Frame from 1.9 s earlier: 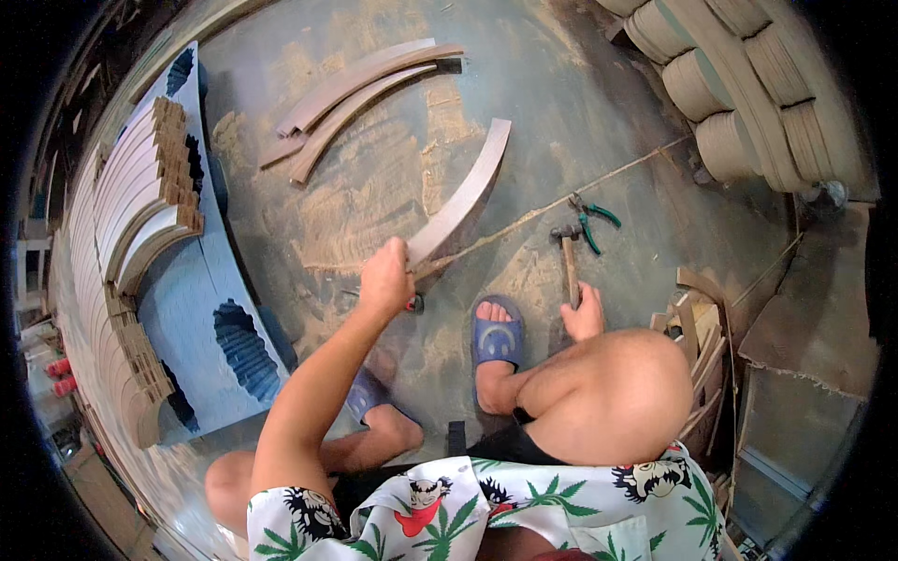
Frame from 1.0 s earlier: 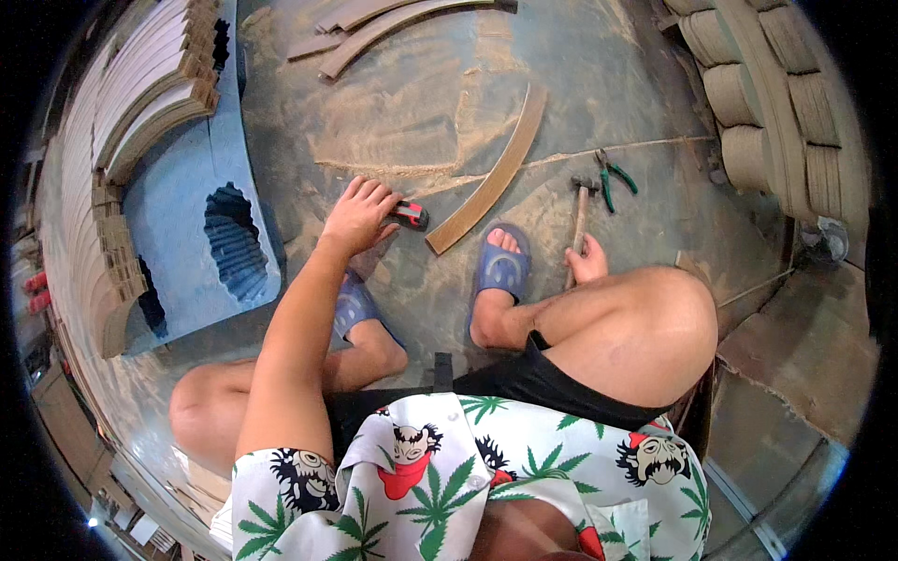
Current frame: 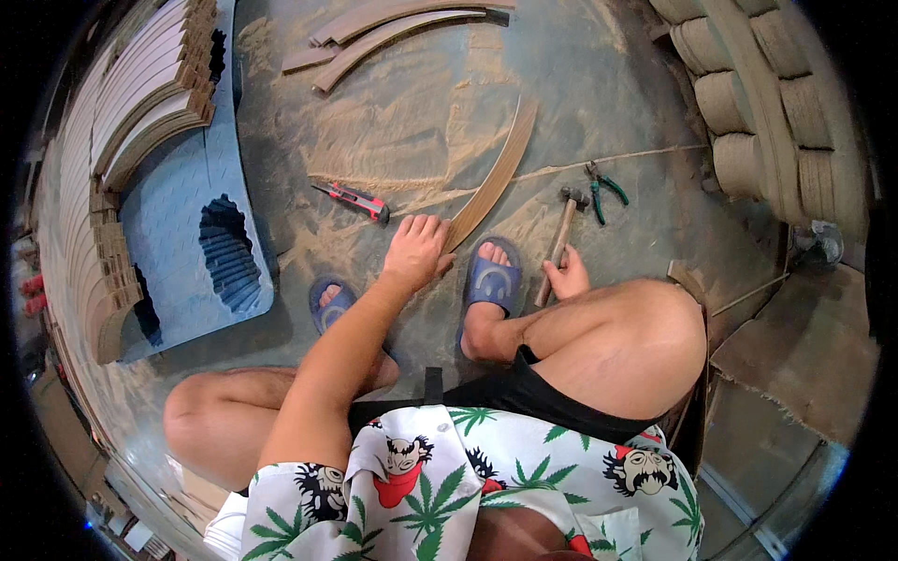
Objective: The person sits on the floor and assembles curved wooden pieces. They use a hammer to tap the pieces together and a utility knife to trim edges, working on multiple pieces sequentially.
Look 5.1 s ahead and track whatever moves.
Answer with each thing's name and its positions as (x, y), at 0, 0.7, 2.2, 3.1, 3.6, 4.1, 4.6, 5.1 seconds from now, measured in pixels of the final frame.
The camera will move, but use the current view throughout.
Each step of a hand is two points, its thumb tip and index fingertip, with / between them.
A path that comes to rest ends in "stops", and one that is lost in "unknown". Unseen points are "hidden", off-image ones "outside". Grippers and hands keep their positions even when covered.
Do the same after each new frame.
curved wooden slat: (495, 182) (499, 173) (335, 34) (204, 74) (167, 112) (138, 128) (152, 122) (145, 128)
left hand: (451, 258)/(447, 223) (449, 245)/(442, 219) (176, 138)/(160, 97) (211, 136)/(205, 133) (196, 97)/(187, 107) (162, 106)/(159, 124) (168, 111)/(168, 125) (154, 127)/(138, 140)
right hand: (542, 262)/(564, 244) (547, 254)/(560, 235) (510, 67)/outside (319, 65)/(306, 19) (276, 145)/(274, 103) (474, 150)/(467, 116) (511, 162)/(492, 122) (564, 161)/(550, 126)

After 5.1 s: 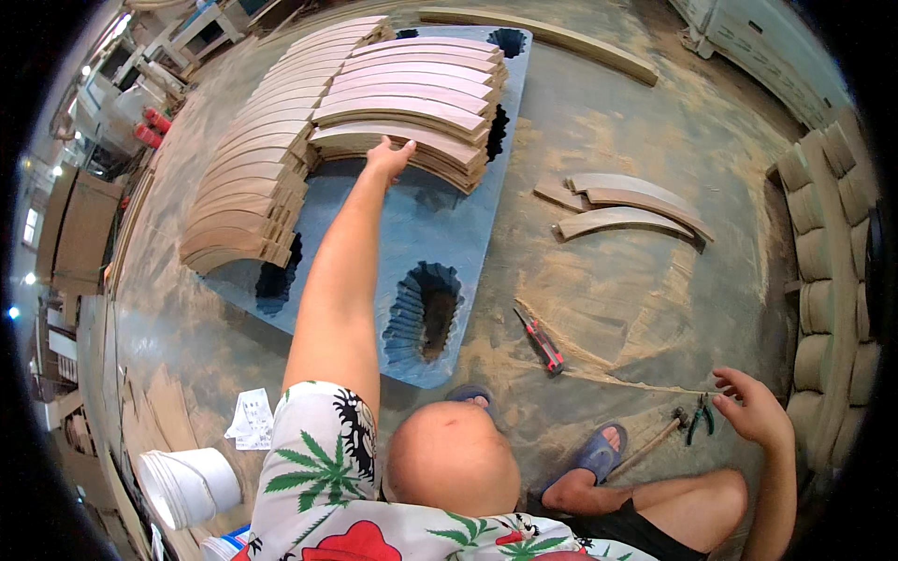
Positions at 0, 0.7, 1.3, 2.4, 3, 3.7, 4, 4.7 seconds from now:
curved wooden slat: (654, 203) (654, 203) (654, 203) (673, 213) (673, 223) (652, 271) (670, 362) (645, 415)
curved wooden slat: (627, 216) (627, 216) (648, 218) (653, 223) (651, 232) (623, 283) (596, 278) (596, 278)
left hand: (412, 143)/(384, 137) (428, 129)/(393, 114) (580, 234)/(573, 205) (605, 231)/(622, 195) (606, 237)/(624, 194) (580, 281)/(585, 255) (600, 347)/(611, 339) (581, 410)/(593, 386)
right hand: (719, 403)/(720, 374) (731, 403)/(734, 383) (609, 494)/(633, 467) (609, 499)/(634, 468) (609, 506)/(631, 475) (608, 500)/(632, 472) (610, 496)/(634, 473) (628, 450)/(650, 445)

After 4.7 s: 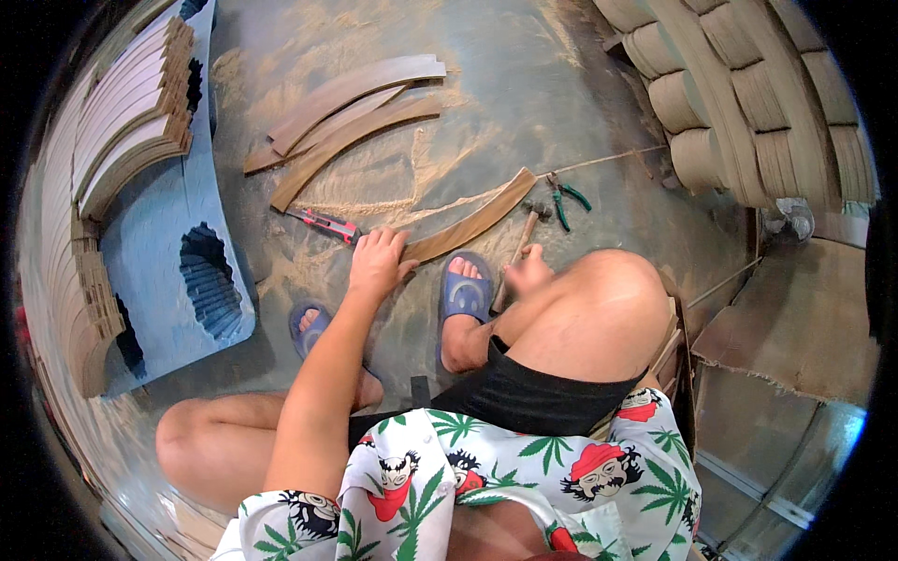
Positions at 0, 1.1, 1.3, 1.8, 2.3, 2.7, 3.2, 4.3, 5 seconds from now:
curved wooden slat: (469, 229) (451, 205) stops
wooden-handled hammer: (522, 244) (504, 234) (500, 245) (463, 229) (518, 180) (499, 193) (472, 237) (483, 230) (528, 175)
left hand: (413, 263)/(406, 233) (417, 255)/(404, 229) (422, 250)/(420, 219) (414, 252)/(419, 224) (417, 252)/(423, 220) stops
right hand: (505, 268)/(526, 251) (520, 257)/(523, 246) (522, 254)/(523, 250) (496, 247)/(494, 229) (535, 203)/(529, 201) (525, 206)/(517, 210) (508, 250)/(500, 232) (516, 240)/(506, 228) (537, 200)/(529, 190)

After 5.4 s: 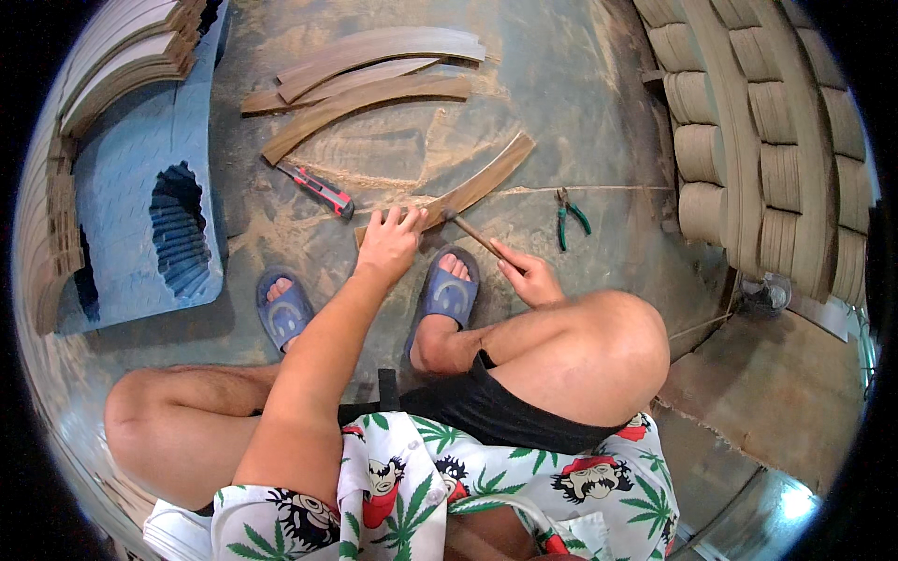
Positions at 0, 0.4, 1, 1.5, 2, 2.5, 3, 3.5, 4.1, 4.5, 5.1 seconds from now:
wooden-handled hammer: (480, 238) (566, 161) (483, 225) (516, 209) (547, 193) (465, 233) (542, 171) (552, 153) (535, 155) (532, 155) (538, 171)
right hand: (499, 263)/(491, 239) (568, 185)/(570, 169) (503, 244)/(497, 230) (521, 233)/(517, 217) (540, 218)/(540, 205) (505, 254)/(484, 233) (558, 209)/(554, 183) (556, 180)/(557, 161) (546, 183)/(536, 173) (546, 181)/(538, 168) (558, 203)/(557, 181)

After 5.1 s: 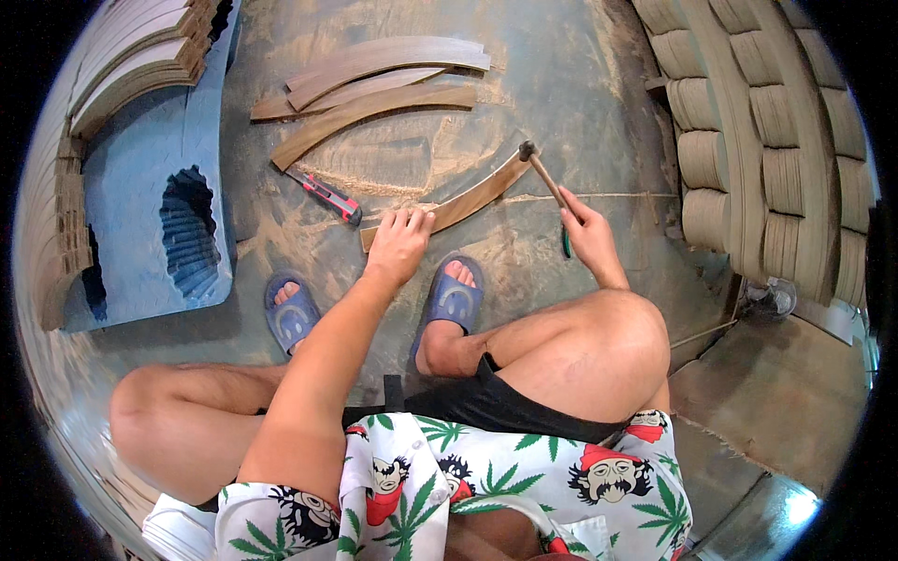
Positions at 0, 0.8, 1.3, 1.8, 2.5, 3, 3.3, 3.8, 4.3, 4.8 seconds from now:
wooden-handled hammer: (546, 180) (547, 238) (550, 235) (547, 223) (562, 209) (557, 209) (517, 227) (482, 251) (537, 208) (555, 205)
right hand: (565, 211)/(564, 189) (559, 261)/(560, 235) (560, 253)/(564, 227) (549, 251)/(553, 227) (558, 226)/(557, 211) (543, 240)/(540, 228) (522, 251)/(518, 239) (510, 283)/(499, 258) (551, 245)/(550, 220) (549, 254)/(554, 226)

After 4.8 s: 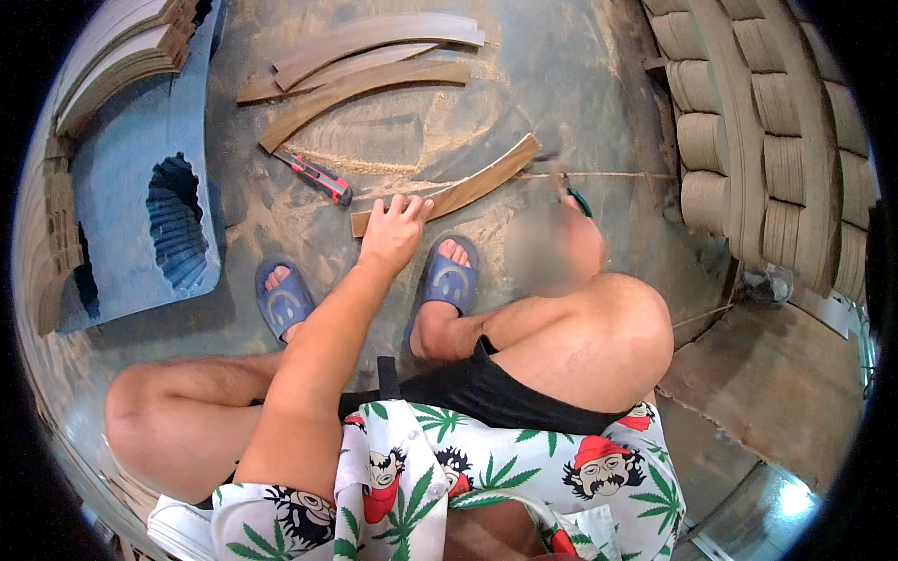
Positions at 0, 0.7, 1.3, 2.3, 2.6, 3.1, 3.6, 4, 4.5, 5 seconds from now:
curved wooden slat: (456, 195) (459, 196) (454, 198) (458, 195) (460, 194) (451, 197) (451, 197) (444, 199) (513, 166) (523, 161)
wooden-handled hammer: (557, 184) (592, 198) (496, 246) (512, 260) (517, 258) (524, 271) stops
red and black utility knife: (319, 178) (319, 178) (307, 165) (321, 177) (321, 177) (318, 166) (516, 210) (493, 216) (476, 212) (503, 214)
left hand: (411, 228)/(427, 200) (412, 215)/(430, 188) (348, 190)/(361, 171) (404, 231)/(403, 201) (400, 227)/(399, 199) (349, 176)/(305, 183) (506, 247)/(496, 211) (366, 236)/(363, 199) (453, 207)/(439, 205) (470, 205)/(456, 203)
right hand: (548, 233)/(553, 205) (588, 220)/(597, 204) (526, 266)/(530, 245) (522, 283)/(524, 264) (524, 278)/(528, 260) (528, 254)/(531, 239) (503, 222)/(497, 214) (490, 227)/(488, 223) (486, 234)/(484, 195) (514, 233)/(511, 201)

